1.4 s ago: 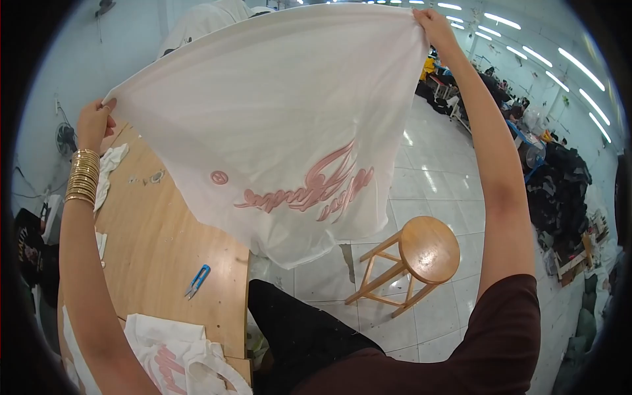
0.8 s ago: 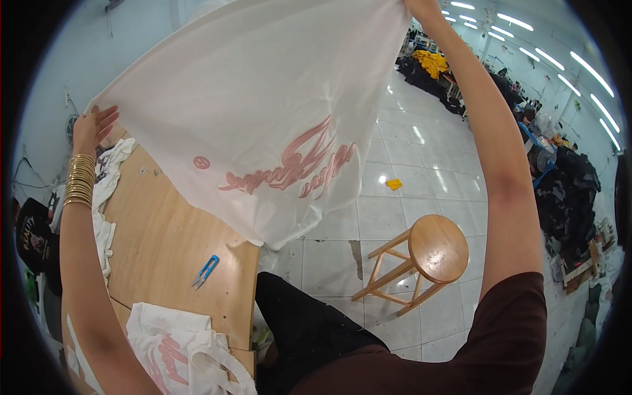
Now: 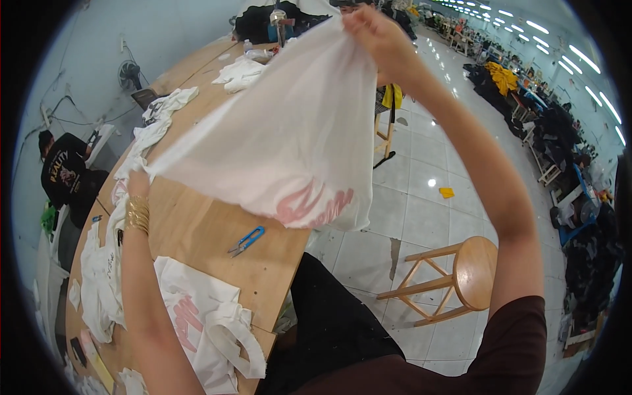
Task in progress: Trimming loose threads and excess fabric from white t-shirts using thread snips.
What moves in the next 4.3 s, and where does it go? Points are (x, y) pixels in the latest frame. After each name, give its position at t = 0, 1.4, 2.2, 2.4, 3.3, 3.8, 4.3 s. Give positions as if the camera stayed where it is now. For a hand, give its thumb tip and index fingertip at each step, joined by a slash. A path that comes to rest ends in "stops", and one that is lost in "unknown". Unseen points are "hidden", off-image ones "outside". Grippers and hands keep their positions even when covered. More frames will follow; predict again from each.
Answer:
white t-shirt with pink lettering: (291, 148) (312, 229) (385, 201) (374, 205) (361, 195) (363, 184) (279, 182)
left hand: (155, 168)/(150, 166) (297, 210)/(297, 202) (362, 192)/(368, 198) (370, 219)/(370, 214) (339, 166)/(338, 168) (340, 166)/(339, 165) (216, 122)/(221, 118)
right hand: (350, 29)/(352, 31) (341, 200)/(341, 194) (400, 146)/(398, 127) (386, 149)/(384, 140) (384, 165)/(379, 163) (385, 159)/(380, 160) (358, 136)/(358, 133)

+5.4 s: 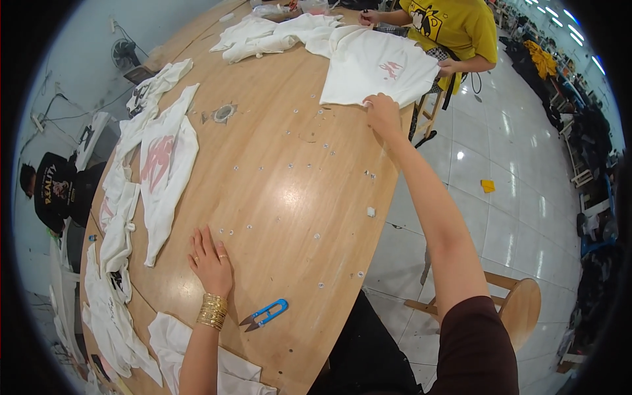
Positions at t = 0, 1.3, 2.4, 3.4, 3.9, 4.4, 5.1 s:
white t-shirt with pink lettering: (375, 67) (338, 158) (356, 191) (346, 216) (358, 246) (458, 361) outside
right hand: (371, 104)/(369, 102) (311, 261)/(300, 257) (426, 217)/(431, 205) (377, 206)/(362, 216) (387, 224)/(369, 235) (443, 364)/(445, 356) outside/(445, 392)

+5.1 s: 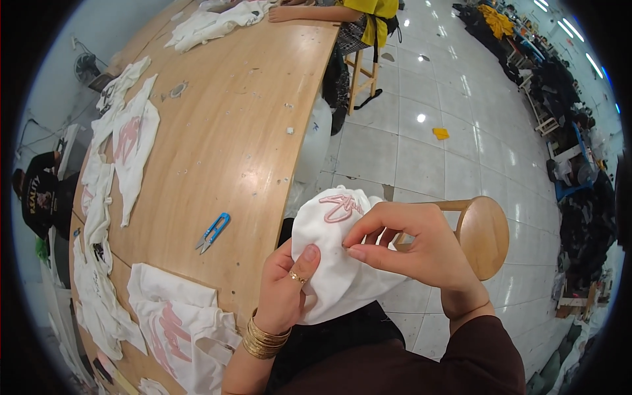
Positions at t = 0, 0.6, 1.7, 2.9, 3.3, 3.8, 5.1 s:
white t-shirt with pink lettering: (336, 252) (325, 267) (316, 265) (296, 266) (315, 298) (279, 205) (499, 70)
left hand: (314, 248)/(327, 230) (303, 264)/(315, 242) (296, 266)/(305, 242) (272, 274)/(283, 242) (275, 280)/(279, 265) (205, 212)/(195, 196) (284, 236)/(280, 236)
right hand: (359, 254)/(357, 246) (339, 272)/(341, 259) (333, 271)/(339, 263) (313, 271)/(315, 264) (319, 284)/(312, 264) (257, 111)/(265, 119) unknown

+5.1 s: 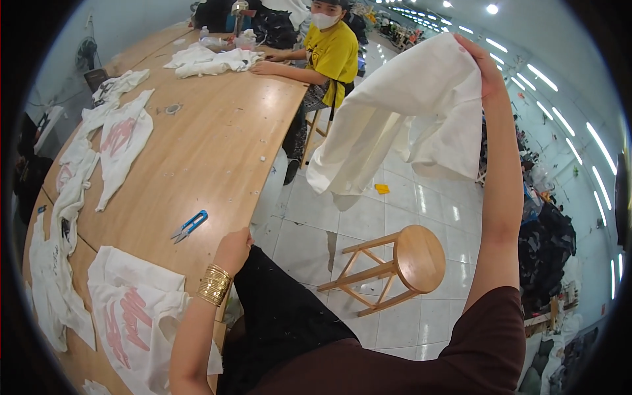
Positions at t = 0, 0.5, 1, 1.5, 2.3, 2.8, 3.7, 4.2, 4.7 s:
white t-shirt with pink lettering: (410, 114) (457, 104) (343, 109) (198, 106) (200, 159) (202, 153) (201, 167) (202, 167) (219, 167)
left hand: (250, 240)/(246, 240) (289, 252)/(291, 242) (332, 116)/(321, 108) (123, 81)/(129, 82) (147, 176)/(143, 160) (147, 151)/(147, 154) (140, 161)/(142, 159) (138, 163)/(139, 162) (203, 152)/(205, 143)
right hand: (457, 38)/(445, 37) (509, 38)/(499, 37) (384, 42)/(378, 44) (226, 93)/(229, 77) (232, 105)/(230, 109) (244, 81)/(243, 84) (169, 148)/(166, 149) (203, 143)/(201, 145) (233, 138)/(232, 141)

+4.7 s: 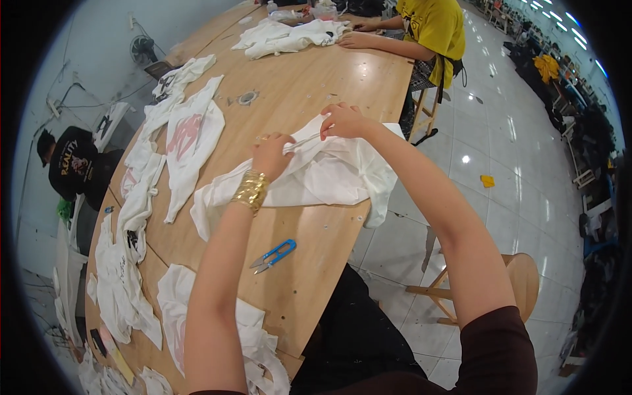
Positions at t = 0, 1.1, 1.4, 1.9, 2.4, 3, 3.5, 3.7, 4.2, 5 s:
white t-shirt with pink lettering: (311, 173) (319, 162) (316, 163) (309, 168) (315, 167) (315, 168) (314, 165) (317, 166) (315, 168) (308, 168)
left hand: (289, 156)/(290, 144) (283, 124)/(280, 124) (267, 131)/(265, 129) (348, 187)/(352, 190) (358, 197)/(358, 200) (355, 190)/(355, 191) (360, 170)/(362, 169) (367, 171)/(371, 170) (369, 169)/(373, 167) (370, 159)/(369, 160)
right hand: (326, 137)/(325, 140) (358, 172)/(364, 164) (361, 173)/(365, 168) (364, 197)/(366, 190) (368, 194)/(371, 192) (369, 182)/(368, 181) (378, 186)/(375, 173) (385, 175)/(385, 167) (385, 166)/(387, 166) (383, 163)/(384, 161)

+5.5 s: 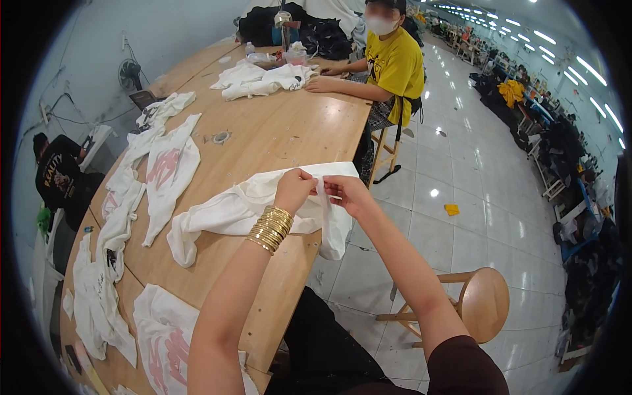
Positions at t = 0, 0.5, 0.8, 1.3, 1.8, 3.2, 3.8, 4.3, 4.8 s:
white t-shirt with pink lettering: (262, 202) (289, 207) (298, 202) (302, 202) (290, 202) (292, 209) (304, 203) (298, 201) (294, 205)
left hand: (316, 179)/(311, 180) (299, 165)/(297, 166) (307, 161)/(303, 151) (313, 164)/(313, 165) (280, 166)/(282, 161) (280, 178)/(283, 179) (295, 186)/(294, 184) (302, 211)/(297, 183) (297, 226)/(293, 187)
right hand: (327, 178)/(325, 181) (324, 179)/(325, 179) (330, 164)/(321, 166) (336, 165)/(331, 169) (316, 220)/(315, 212) (332, 201)/(331, 203) (340, 200)/(340, 204) (346, 196)/(342, 202) (342, 209)/(341, 213)

